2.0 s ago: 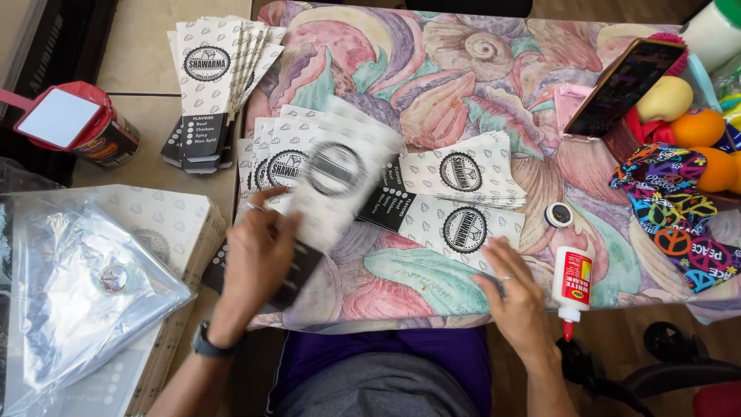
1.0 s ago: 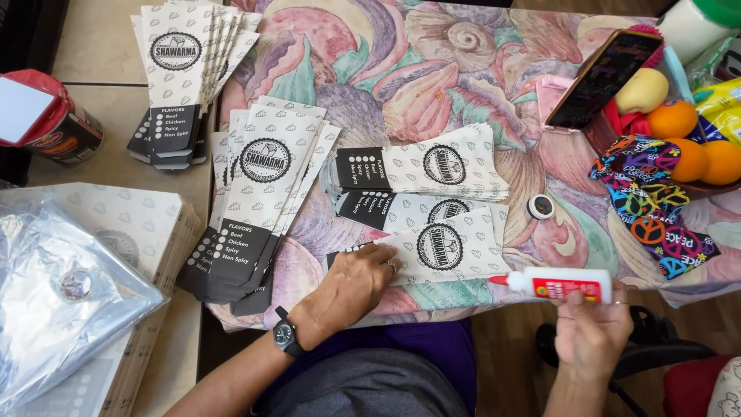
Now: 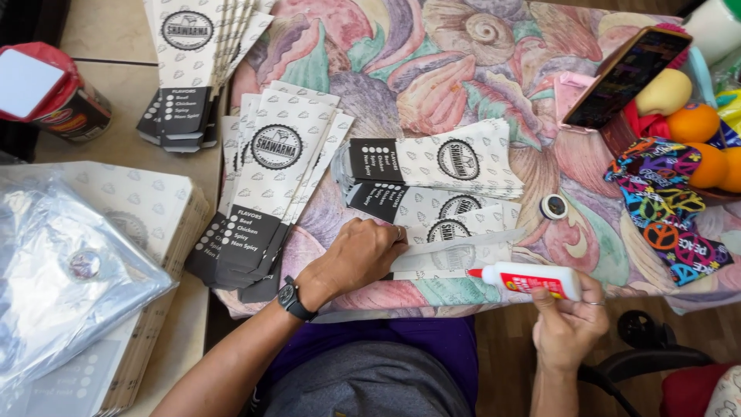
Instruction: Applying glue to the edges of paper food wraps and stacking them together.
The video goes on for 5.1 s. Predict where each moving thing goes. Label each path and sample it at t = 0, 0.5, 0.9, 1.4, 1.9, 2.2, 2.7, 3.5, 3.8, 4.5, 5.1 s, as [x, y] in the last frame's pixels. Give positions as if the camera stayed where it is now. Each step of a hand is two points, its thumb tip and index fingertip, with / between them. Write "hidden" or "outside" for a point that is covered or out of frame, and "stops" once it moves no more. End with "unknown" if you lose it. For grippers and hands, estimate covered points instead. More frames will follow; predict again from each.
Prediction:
white glue bottle with red nozzle: [531, 280] [409, 274] [518, 259] [563, 266] [563, 266] [563, 266] [563, 266] [572, 280] [509, 272] [534, 272] [383, 269]
shawarma paper wrap: [433, 250] [435, 247] [430, 244] [429, 247] [429, 238] [418, 243] [416, 242] hidden hidden hidden hidden
shawarma paper wrap: [271, 166] [271, 166] [271, 166] [271, 166] [271, 166] [271, 166] [320, 178] [418, 243] stops
left hand: [404, 244]/[385, 252] [401, 234]/[389, 241] [406, 252]/[384, 263] [412, 305]/[421, 266] [394, 323]/[352, 246] [404, 313]/[406, 257] [287, 206]/[275, 182] [383, 260]/[391, 263] [391, 240]/[376, 247] [389, 237]/[376, 237] [387, 232]/[378, 234]
right hand: [537, 287]/[567, 276] [419, 283]/[438, 261] [524, 268]/[560, 246] [456, 293]/[467, 257] [493, 285]/[520, 263] [491, 256]/[503, 233] [465, 281]/[465, 253] [572, 286]/[591, 261] [504, 281]/[541, 257] [527, 277]/[558, 269] [380, 279]/[400, 261]

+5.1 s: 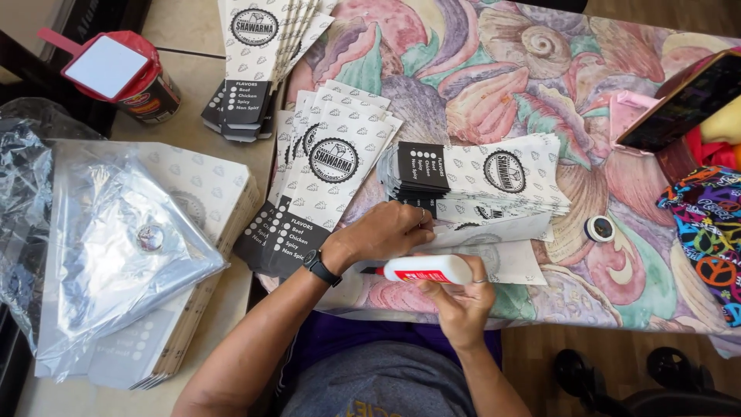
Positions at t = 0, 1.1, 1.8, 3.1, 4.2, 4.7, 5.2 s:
white glue bottle with red nozzle: [426, 271] [595, 282] [595, 282] [606, 273] [594, 309] [597, 308] [453, 287]
shawarma paper wrap: [324, 177] [324, 177] [324, 177] [324, 177] [479, 264] stops
left hand: [431, 235]/[421, 237] [407, 278]/[414, 273] [363, 297]/[377, 267] [321, 206]/[309, 176] [456, 260]/[441, 267] [455, 256]/[438, 260] [451, 242]/[434, 251]
right hand: [421, 281]/[442, 266] [505, 285]/[501, 277] [494, 315]/[522, 265] [575, 292]/[583, 281] [586, 318]/[616, 308] [585, 313]/[615, 308] [446, 297]/[462, 282]

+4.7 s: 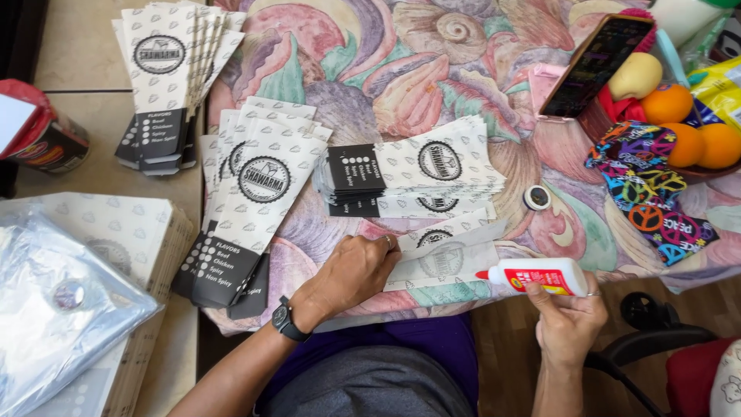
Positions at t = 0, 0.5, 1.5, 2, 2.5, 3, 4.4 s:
white glue bottle with red nozzle: [537, 278] [396, 285] [564, 260] [564, 260] [564, 260] [564, 260] [530, 275]
shawarma paper wrap: [424, 255] [423, 254] [424, 258] [424, 258] [419, 294] [436, 201] hidden
shawarma paper wrap: [256, 198] [256, 198] [256, 198] [256, 198] [256, 198] [253, 203] [426, 241]
left hand: [397, 253]/[382, 260] [391, 241]/[377, 252] [384, 309]/[389, 285] [410, 299]/[402, 262] [374, 314]/[385, 306] [238, 229]/[211, 200] [399, 232]/[384, 241]
right hand: [529, 285]/[554, 275] [393, 296]/[408, 278] [417, 324]/[431, 275] [458, 307]/[501, 268] [497, 221]/[498, 199] [462, 233]/[444, 222] [517, 279]/[541, 267]

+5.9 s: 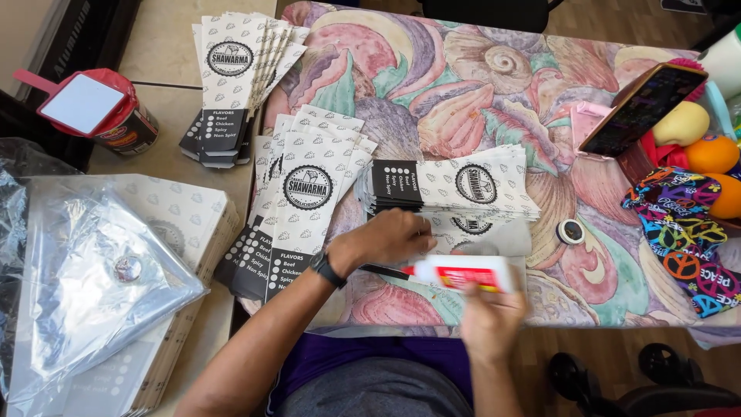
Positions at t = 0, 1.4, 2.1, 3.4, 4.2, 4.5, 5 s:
white glue bottle with red nozzle: [463, 275] [594, 299] [594, 299] [579, 311] [443, 311] [409, 308] [512, 338]
shawarma paper wrap: [457, 246] [454, 275] [464, 203] stops
shawarma paper wrap: [302, 206] [302, 206] [448, 279] [451, 275] [454, 272] [454, 271] [450, 280]
left hand: [435, 244]/[422, 250] [451, 341]/[449, 263] [285, 221]/[267, 209] [427, 272]/[408, 280] [429, 265]/[420, 273] [427, 266]/[417, 273] [435, 321]/[440, 297]
right hand: [468, 287]/[488, 264] [541, 273]/[545, 253] [479, 307]/[481, 286] [574, 318]/[602, 311] [434, 324]/[450, 305] [410, 321]/[424, 302] [521, 335]/[514, 301]

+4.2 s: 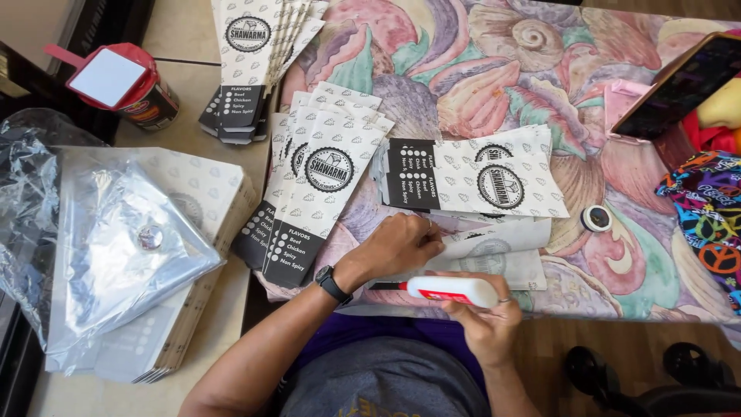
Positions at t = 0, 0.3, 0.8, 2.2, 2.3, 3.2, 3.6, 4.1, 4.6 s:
white glue bottle with red nozzle: [452, 290] [418, 285] [524, 321] [600, 294] [600, 294] [644, 306] [572, 305] [626, 310] [498, 292]
shawarma paper wrap: [468, 255] [467, 254] [467, 261] [446, 291] [450, 292] hidden hidden hidden hidden
left hand: [441, 245]/[432, 253] [439, 246]/[428, 253] [445, 301]/[451, 277] [413, 322]/[393, 326] [430, 288]/[421, 297] [456, 290]/[458, 267] [452, 273]/[439, 276] [454, 255]/[435, 259] [450, 246]/[432, 251]
right hand: [443, 303]/[460, 285] [419, 299]/[434, 281] [534, 319]/[529, 285] [516, 260]/[512, 244] [509, 277]/[507, 264] [646, 312]/[668, 292] [568, 316]/[601, 302] [620, 314]/[653, 318] [497, 299]/[519, 290]

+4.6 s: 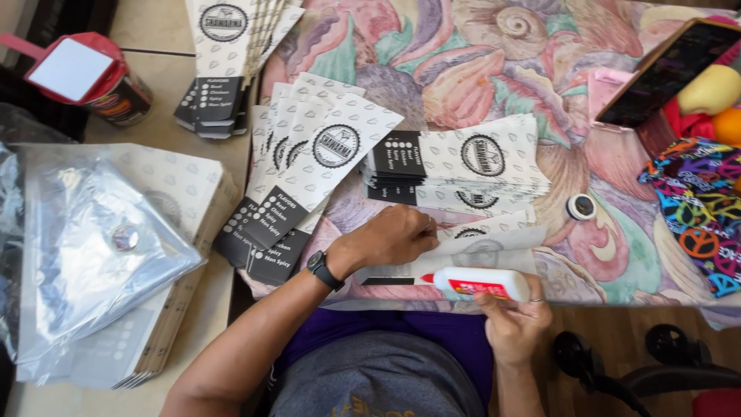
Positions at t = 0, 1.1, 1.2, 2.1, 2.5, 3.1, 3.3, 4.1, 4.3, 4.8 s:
white glue bottle with red nozzle: [480, 285] [594, 255] [594, 255] [594, 255] [594, 255] [634, 282] [590, 295] [536, 285] [468, 280] [470, 267]
shawarma paper wrap: [460, 247] [456, 253] [458, 254] [413, 246] hidden hidden hidden hidden hidden hidden
shawarma paper wrap: [323, 161] [323, 161] [323, 161] [323, 161] [323, 161] [458, 246] [459, 250] [460, 249] [463, 246] [460, 241]
left hand: [432, 241]/[415, 246] [429, 302]/[452, 265] [412, 305]/[442, 265] [373, 252]/[365, 255] [327, 190]/[346, 160] [411, 255]/[427, 251] [409, 248]/[411, 269] [434, 238]/[419, 243] [430, 235]/[414, 241] [432, 244]/[420, 251]
right hand: [480, 292]/[501, 282] [512, 281]/[515, 257] [438, 319]/[459, 267] [492, 200]/[486, 172] [525, 276]/[524, 267] [616, 294]/[630, 273] [581, 302]/[606, 289] [529, 290]/[547, 278] [462, 286]/[476, 275] [473, 276]/[493, 258]

